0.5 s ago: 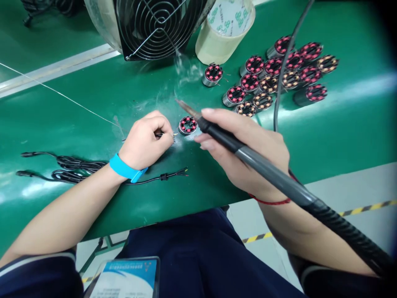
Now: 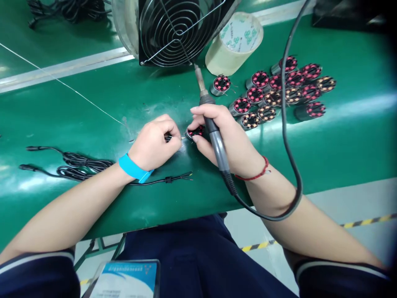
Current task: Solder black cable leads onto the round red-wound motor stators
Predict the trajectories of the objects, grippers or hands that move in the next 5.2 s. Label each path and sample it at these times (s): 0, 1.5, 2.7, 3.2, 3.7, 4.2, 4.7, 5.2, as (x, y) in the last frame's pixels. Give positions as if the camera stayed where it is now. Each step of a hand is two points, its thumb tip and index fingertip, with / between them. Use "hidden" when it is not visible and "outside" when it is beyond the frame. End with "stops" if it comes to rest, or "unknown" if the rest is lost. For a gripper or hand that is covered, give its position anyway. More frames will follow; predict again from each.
soldering iron: (216, 142) (248, 136) hidden hidden (239, 133) (235, 150) (217, 144) (213, 148)
coiled black cable: (86, 161) (92, 173) (92, 173) (92, 173) (92, 173) (84, 167) (88, 160) (87, 163)
black cable bundle: (74, 10) outside outside hidden outside hidden hidden hidden
left hand: (174, 138)/(176, 145) outside unknown
right hand: (194, 138)/(185, 115) (216, 114)/(225, 86) unknown

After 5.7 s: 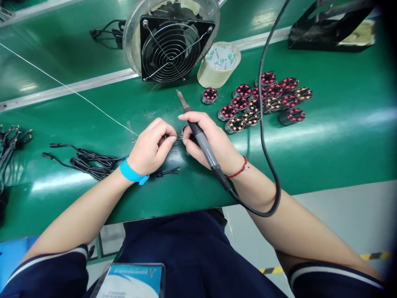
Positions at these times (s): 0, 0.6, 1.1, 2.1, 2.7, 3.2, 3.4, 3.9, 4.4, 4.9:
soldering iron: (203, 144) (209, 142) (210, 137) (233, 132) (248, 134) (245, 136) (248, 135) (246, 137) (230, 136) (206, 138)
right hand: (186, 139)/(178, 120) (185, 136)/(180, 117) (187, 138)/(182, 116) (199, 123)/(193, 112) (220, 125)/(209, 140) (221, 126)/(207, 138) (223, 125)/(208, 134) (219, 129)/(206, 138) (198, 130)/(193, 115) (188, 135)/(183, 119)

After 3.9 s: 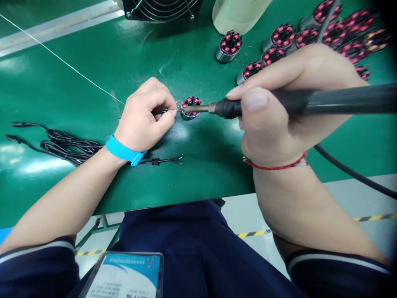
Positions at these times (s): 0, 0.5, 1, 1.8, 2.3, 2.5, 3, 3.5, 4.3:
soldering iron: (307, 103) (268, 103) (218, 112) (200, 118) (199, 117) (200, 116) (238, 74) (218, 111) (199, 124)
red-wound motor stator: (191, 108) (191, 108) (188, 109) (187, 114) (186, 111) (184, 113) (142, 77) stops
red-wound motor stator: (229, 46) (229, 46) (229, 46) (229, 46) (229, 46) (229, 46) (229, 46) (184, 99) (176, 120)
coiled black cable: (73, 142) (73, 142) (73, 142) (67, 142) (71, 141) (72, 141) (58, 139) (66, 140) (66, 140)
left hand: (171, 111)/(171, 117) (172, 112)/(171, 117) (168, 112)/(172, 117) (165, 105)/(162, 113) (176, 108)/(172, 117) (175, 112)/(173, 126) (101, 47)/(116, 52) (161, 112)/(163, 120) (163, 117)/(160, 123)
right hand: (254, 88)/(221, 110) (210, 97)/(203, 68) (192, 108)/(186, 80) (186, 116)/(172, 86) (186, 111)/(171, 88) (185, 110)/(173, 87) (219, 83)/(224, 37) (199, 97)/(192, 69) (178, 135)/(171, 100)

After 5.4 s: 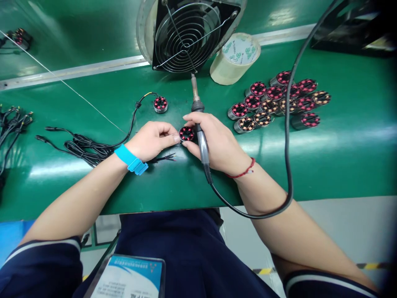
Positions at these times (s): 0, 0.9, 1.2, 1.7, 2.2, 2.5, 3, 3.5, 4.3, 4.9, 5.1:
soldering iron: (202, 142) (218, 136) (216, 135) (217, 134) (218, 137) (213, 142) (209, 138) (261, 131) (254, 134) (231, 136) (208, 141)
red-wound motor stator: (187, 134) (190, 134) (189, 134) (186, 139) (183, 142) (184, 143) (187, 136) stops
left hand: (182, 139)/(176, 144) (179, 139)/(171, 138) (179, 141)/(171, 137) (178, 133)/(172, 134) (183, 136)/(177, 140) (181, 143)/(177, 145) (171, 133)/(173, 137) (171, 130)/(174, 136) stops
right hand: (184, 142)/(182, 121) (189, 136)/(193, 107) (187, 132)/(193, 108) (184, 135)/(193, 109) (184, 137)/(197, 109) (184, 140)/(193, 117) (192, 132)/(193, 111) (221, 119)/(218, 120) (221, 123)/(213, 128) (204, 122)/(202, 104) (185, 131)/(181, 116)

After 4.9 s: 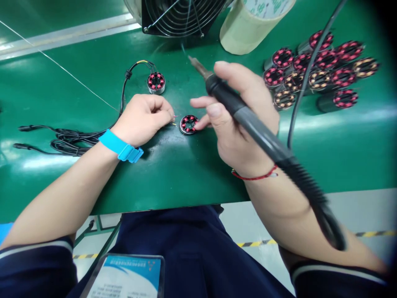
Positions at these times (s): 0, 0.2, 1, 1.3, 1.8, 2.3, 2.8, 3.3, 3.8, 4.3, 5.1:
soldering iron: (251, 124) (216, 130) (207, 130) (214, 128) (216, 129) (268, 173) (258, 184) (256, 174) (206, 128) (207, 127) (210, 124)
red-wound motor stator: (189, 125) (187, 126) (189, 122) (193, 121) (194, 120) (191, 121) (191, 121) (191, 121) (190, 122) (193, 117) (195, 117)
left hand: (167, 117)/(172, 122) (168, 117)/(171, 122) (171, 118)/(167, 116) (176, 118)/(172, 118) (175, 121)/(174, 125) (169, 123)/(168, 129) (169, 123)/(168, 128) (168, 122)/(168, 128) (168, 121)/(169, 126) (167, 112)/(166, 112) (180, 113)/(173, 116)
right hand: (213, 106)/(211, 77) (186, 118)/(180, 98) (185, 124)/(176, 100) (182, 123)/(179, 96) (183, 122)/(183, 96) (220, 145)/(229, 123) (207, 158)/(213, 145) (210, 149)/(212, 133) (183, 124)/(171, 102) (185, 115)/(178, 95) (180, 116)/(178, 89)

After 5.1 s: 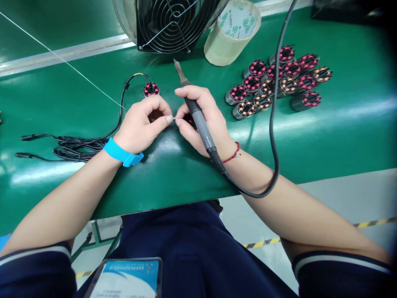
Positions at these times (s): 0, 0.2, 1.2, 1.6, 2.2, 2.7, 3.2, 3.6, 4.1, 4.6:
soldering iron: (202, 126) (203, 126) (203, 128) (224, 119) (273, 110) (269, 115) (245, 119) (209, 127) (202, 127) (195, 129)
coiled black cable: (73, 154) (73, 154) (74, 154) (76, 153) (86, 151) (87, 149) (87, 149) (85, 151) (79, 154) (70, 153)
left hand: (175, 117)/(168, 121) (171, 122)/(169, 126) (165, 122)/(167, 126) (164, 123)/(167, 127) (166, 122)/(167, 126) (168, 121)/(167, 125) (166, 121)/(168, 124) (168, 121)/(167, 124) (172, 122)/(171, 124) (168, 122)/(162, 127)
right hand: (174, 120)/(171, 97) (176, 119)/(171, 98) (180, 121)/(170, 105) (191, 111)/(188, 86) (230, 99)/(221, 117) (222, 104)/(216, 121) (195, 110)/(192, 90) (185, 119)/(175, 102) (185, 119)/(175, 102) (186, 128)/(172, 101)

